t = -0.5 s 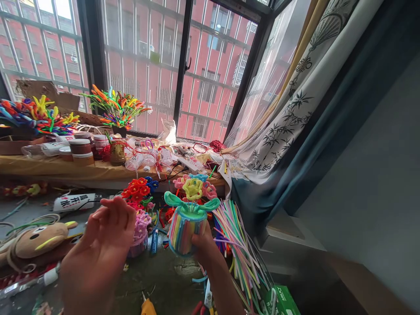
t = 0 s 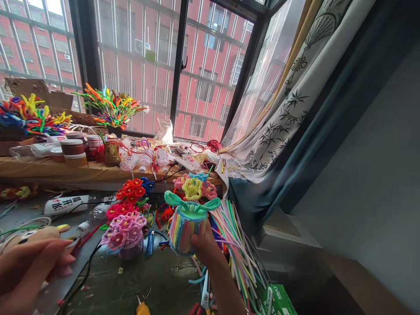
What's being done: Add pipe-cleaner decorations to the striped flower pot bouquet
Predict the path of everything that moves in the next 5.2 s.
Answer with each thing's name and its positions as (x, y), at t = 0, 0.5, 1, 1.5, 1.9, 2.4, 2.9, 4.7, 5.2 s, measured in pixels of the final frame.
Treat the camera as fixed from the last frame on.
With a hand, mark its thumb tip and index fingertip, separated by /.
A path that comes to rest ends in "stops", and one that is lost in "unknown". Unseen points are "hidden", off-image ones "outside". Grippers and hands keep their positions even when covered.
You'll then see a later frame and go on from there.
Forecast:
right hand: (187, 243)/(186, 214) (182, 245)/(185, 211) (176, 246)/(189, 214) (175, 244)/(188, 216) (173, 245)/(187, 216) (173, 244)/(185, 215) (173, 248)/(185, 205) (177, 239)/(190, 202) (170, 243)/(185, 202)

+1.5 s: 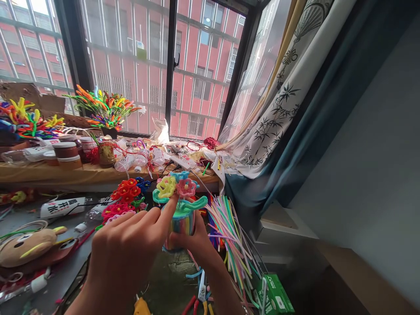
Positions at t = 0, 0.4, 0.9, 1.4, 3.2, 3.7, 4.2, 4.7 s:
left hand: (145, 218)/(172, 197) (146, 218)/(171, 198) (147, 213)/(168, 203) (153, 210)/(166, 212) unknown
right hand: (165, 240)/(180, 213) (163, 241)/(178, 213) (163, 241)/(176, 213) (162, 245)/(176, 203) (166, 236)/(181, 200) (159, 239)/(177, 200) (162, 238)/(179, 201) (162, 238)/(177, 206)

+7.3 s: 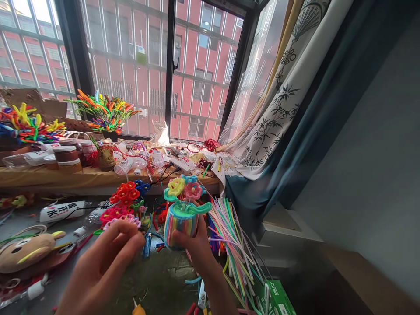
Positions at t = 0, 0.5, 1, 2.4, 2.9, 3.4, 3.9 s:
striped flower pot with pipe-cleaner bouquet: (184, 214) (183, 215) (173, 218) (181, 217) (164, 225) (156, 236) (155, 256)
right hand: (170, 237)/(185, 203) (169, 238)/(185, 203) (155, 244)/(176, 202) (169, 237)/(180, 210) (174, 257)/(160, 219) (179, 251)/(155, 231) (142, 312)/(169, 253)

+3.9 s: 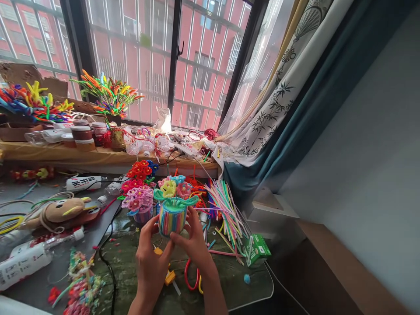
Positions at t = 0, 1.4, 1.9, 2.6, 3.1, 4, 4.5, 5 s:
striped flower pot with pipe-cleaner bouquet: (173, 208) (183, 192) (174, 204) (173, 217) (172, 221) (177, 226) stops
right hand: (169, 236)/(183, 208) (177, 207)/(183, 193) (168, 223)/(173, 206) (165, 240)/(173, 217) (163, 245)/(172, 219) (168, 251)/(177, 223) (166, 253)/(177, 226) (169, 247)/(179, 228)

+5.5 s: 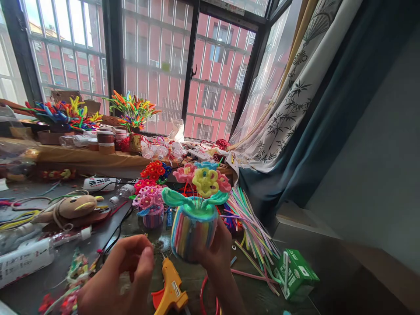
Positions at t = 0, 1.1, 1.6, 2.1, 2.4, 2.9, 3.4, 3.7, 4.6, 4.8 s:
left hand: (143, 244)/(145, 255) (170, 220)/(169, 219) (170, 223)/(167, 226) unknown
right hand: (186, 245)/(197, 220) (195, 234)/(196, 224) (194, 243)/(198, 220) (199, 244)/(198, 222) (189, 249)/(196, 221) (190, 249)/(195, 220) (197, 242)/(196, 221) (198, 236)/(196, 221) (189, 251)/(195, 220) (188, 252)/(196, 220)

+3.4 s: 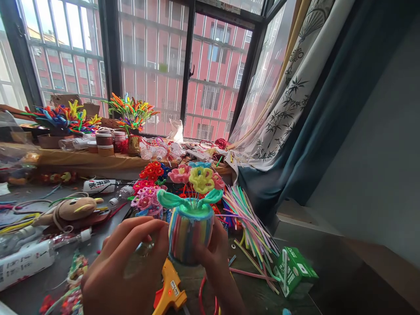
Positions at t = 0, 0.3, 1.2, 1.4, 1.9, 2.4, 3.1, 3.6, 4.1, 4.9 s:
left hand: (161, 229)/(160, 232) (157, 235)/(155, 250) (165, 222)/(162, 222) (166, 222)/(163, 220) (163, 226)/(161, 225) (162, 226)/(160, 223) (164, 223)/(161, 225) (163, 231)/(164, 235) (166, 239)/(172, 221) (165, 235)/(171, 218)
right hand: (191, 241)/(191, 221) (192, 236)/(191, 221) (183, 251)/(191, 220) (182, 251)/(191, 220) (185, 246)/(191, 221) stops

